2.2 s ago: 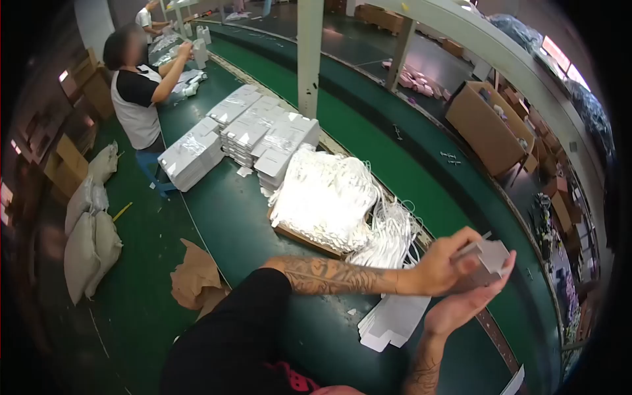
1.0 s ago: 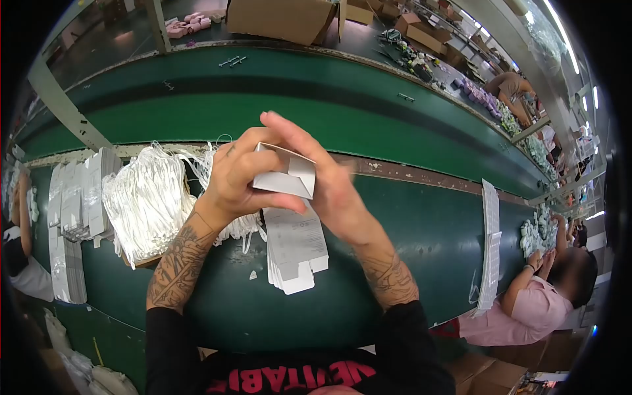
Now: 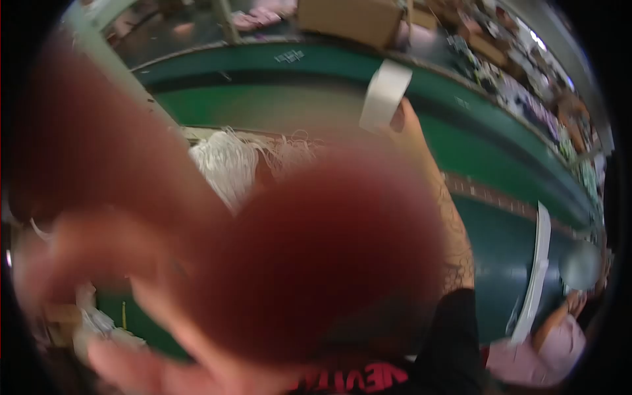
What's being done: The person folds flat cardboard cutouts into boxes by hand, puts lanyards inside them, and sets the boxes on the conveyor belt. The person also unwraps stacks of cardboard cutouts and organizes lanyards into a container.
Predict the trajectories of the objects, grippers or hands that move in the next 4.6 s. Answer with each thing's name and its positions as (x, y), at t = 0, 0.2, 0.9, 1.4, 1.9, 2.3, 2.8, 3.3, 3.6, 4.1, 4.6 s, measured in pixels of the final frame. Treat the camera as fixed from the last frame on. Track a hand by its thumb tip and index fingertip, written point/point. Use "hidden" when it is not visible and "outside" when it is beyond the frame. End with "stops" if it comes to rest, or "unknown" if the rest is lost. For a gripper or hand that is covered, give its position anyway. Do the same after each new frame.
white cardboard box: (385, 97) (376, 99) (295, 93) stops
white cardboard box: hidden hidden hidden hidden (274, 253) (332, 230) (410, 280) (497, 219) (460, 188) (410, 188) (380, 174)
white lanyard: hidden hidden (315, 129) (345, 57) hidden hidden hidden hidden hidden hidden hidden
left hand: (131, 323)/(72, 195) (181, 382)/outside outside (314, 388)/(299, 369) outside (327, 377)/(323, 381) (304, 219)/(379, 95) (396, 160)/(379, 123) (420, 186)/(395, 134) (392, 218)/(379, 160) (387, 208)/(391, 123)
right hand: (376, 122)/(388, 95) (384, 112)/(403, 93) (342, 112)/(340, 111) (354, 32)/(353, 33) (334, 58)/(337, 46) (363, 234)/(389, 231) (425, 200)/(413, 194) (410, 192)/(434, 117) (428, 161)/(415, 109) (433, 164)/(381, 109) (383, 167)/(377, 124)

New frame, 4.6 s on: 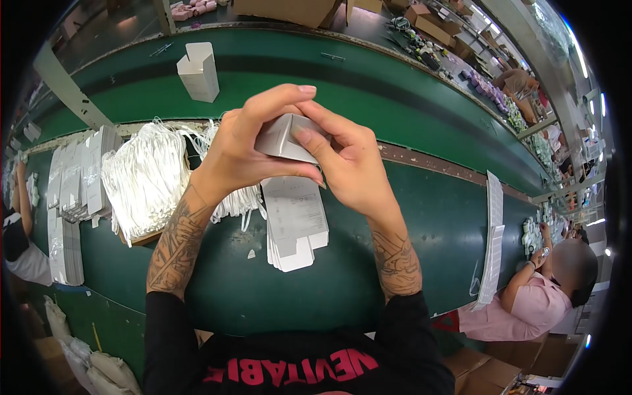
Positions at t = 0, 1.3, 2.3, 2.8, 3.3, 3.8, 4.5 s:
white cardboard box: (291, 140) (285, 72) stops
white cardboard box: (294, 212) (294, 212) (295, 159) (287, 144) (319, 191) (326, 155) (322, 138)
left hand: (312, 180)/(303, 88) (245, 133)/(241, 128) (305, 208)/(346, 117) (271, 122)/(296, 65) (275, 217)/(337, 98) (348, 195)/(346, 121) (322, 177)/(295, 110)
right hand: (301, 136)/(294, 95) (312, 195)/(314, 184) (309, 158)/(296, 140) (312, 154)/(316, 81) (366, 133)/(345, 135) (367, 95)/(361, 110) (372, 172)/(348, 87)

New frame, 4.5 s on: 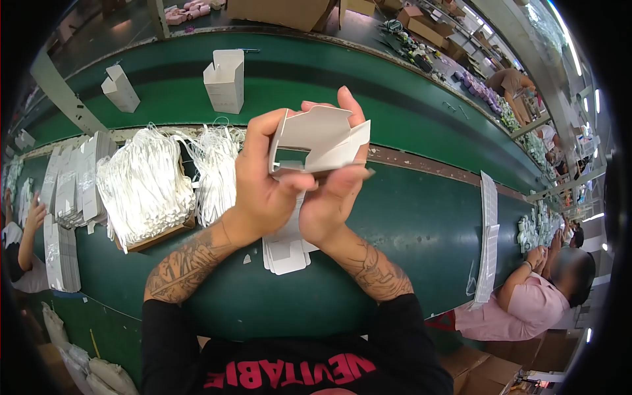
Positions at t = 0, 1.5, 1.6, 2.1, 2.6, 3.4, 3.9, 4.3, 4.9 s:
white cardboard box: (316, 143) (281, 170) (284, 172) (264, 178) (270, 180) (299, 169) (304, 86) (304, 80) (304, 80)
white lanyard: hidden hidden hidden hidden hidden hidden (262, 162) (269, 119) (286, 50)
left hand: (317, 183)/(288, 116) (282, 179)/(306, 128) (269, 153)/(313, 130) (278, 158)/(269, 103) (313, 208)/(298, 138) (303, 198)/(300, 132) (238, 163)/(240, 154) (268, 164)/(269, 161) (290, 17)/(285, 18)
right hand: (366, 177)/(341, 92) (323, 152)/(329, 84) (326, 151)/(343, 80) (302, 171)/(298, 82) (326, 161)/(297, 149) (349, 109)/(302, 104) (307, 107)/(320, 83) (324, 119)/(333, 106) (300, 216)/(320, 200)

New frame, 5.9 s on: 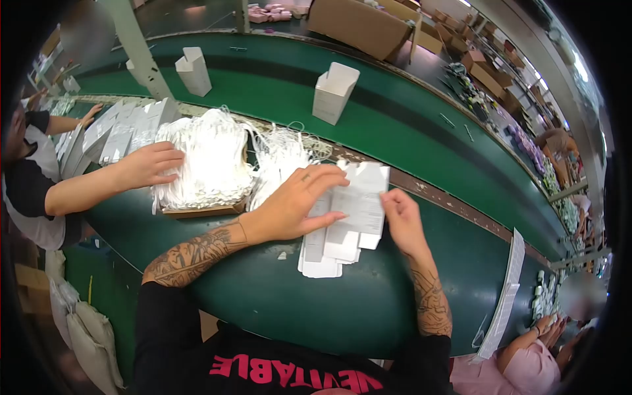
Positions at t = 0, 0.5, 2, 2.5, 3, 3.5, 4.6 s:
white cardboard box: (355, 207) (348, 136) (350, 177) (357, 179) (382, 113) stops
white cardboard box: hidden hidden hidden hidden (333, 224) (333, 224) (367, 204)
left hand: (337, 213)/(345, 180) (373, 165)/(356, 105) (351, 215)/(359, 151) (355, 207)/(382, 150) (303, 197)/(315, 190) (313, 189)/(312, 185) (346, 166)/(341, 104)
right hand: (382, 196)/(379, 204) (387, 153)/(399, 126) (363, 170)/(348, 134) (381, 145)/(351, 140) (374, 131)/(404, 116) (345, 211)/(365, 186) (390, 188)/(378, 190)

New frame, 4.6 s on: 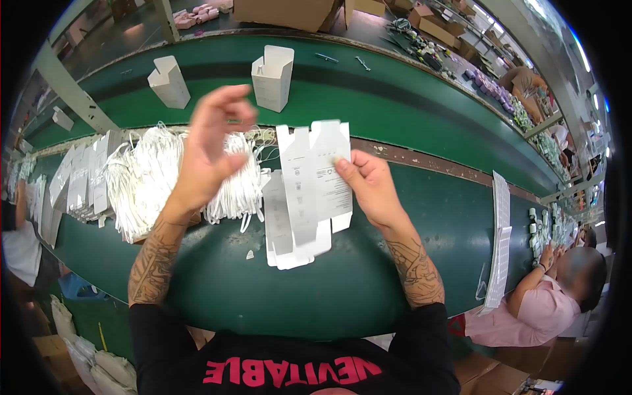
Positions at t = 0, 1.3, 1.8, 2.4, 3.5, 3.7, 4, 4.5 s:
white cardboard box: (316, 183) (282, 127) (307, 165) (294, 154) (282, 157) (275, 152) (268, 151) (267, 159)
left hand: (263, 152)/(252, 87) (297, 129)/(277, 97) (301, 173)/(280, 135) (316, 193)/(289, 147) (295, 192)/(290, 127) (302, 193)/(272, 130) (281, 206)/(245, 139) (286, 209)/(245, 150)
right hand: (333, 160)/(323, 165) (357, 141)/(337, 91) (322, 163)/(318, 117) (318, 147)/(304, 89) (341, 108)/(298, 111) (291, 150)/(295, 109) (271, 201)/(307, 116) (280, 187)/(279, 152)

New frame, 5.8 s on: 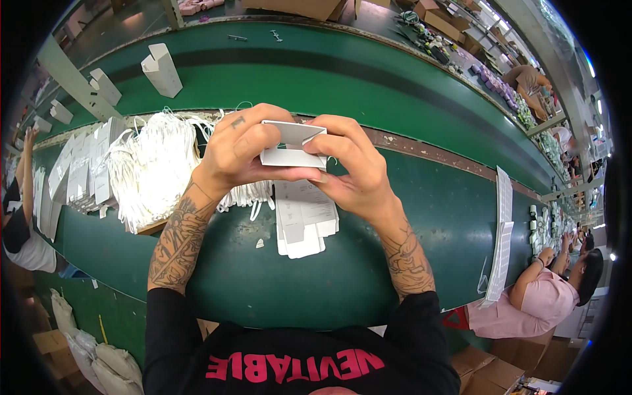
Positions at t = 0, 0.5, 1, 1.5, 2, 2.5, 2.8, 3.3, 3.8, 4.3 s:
white cardboard box: (293, 145) (295, 137) (299, 130) (318, 92) (319, 67) stops
white cardboard box: hidden hidden hidden (304, 197) (304, 197) (312, 195) (313, 196) (310, 195) (305, 172) (314, 107)
white lanyard: hidden hidden hidden hidden hidden (302, 59) (286, 38) hidden hidden hidden
left hand: (312, 177)/(275, 140) (311, 169)/(283, 128) (317, 168)/(289, 100) (293, 148)/(307, 99) (269, 143)/(266, 134) (288, 17)/(267, 22) outside (276, 44)/(268, 34) (296, 226)/(355, 107) (306, 100)/(290, 76)
right hand: (305, 170)/(310, 147) (306, 166)/(306, 144) (306, 159)/(338, 99) (321, 106)/(318, 76) (334, 101)/(349, 83) (317, 205)/(337, 181) (319, 200)/(336, 180) (310, 203)/(333, 178) (323, 160)/(312, 150) (335, 104)/(326, 69)

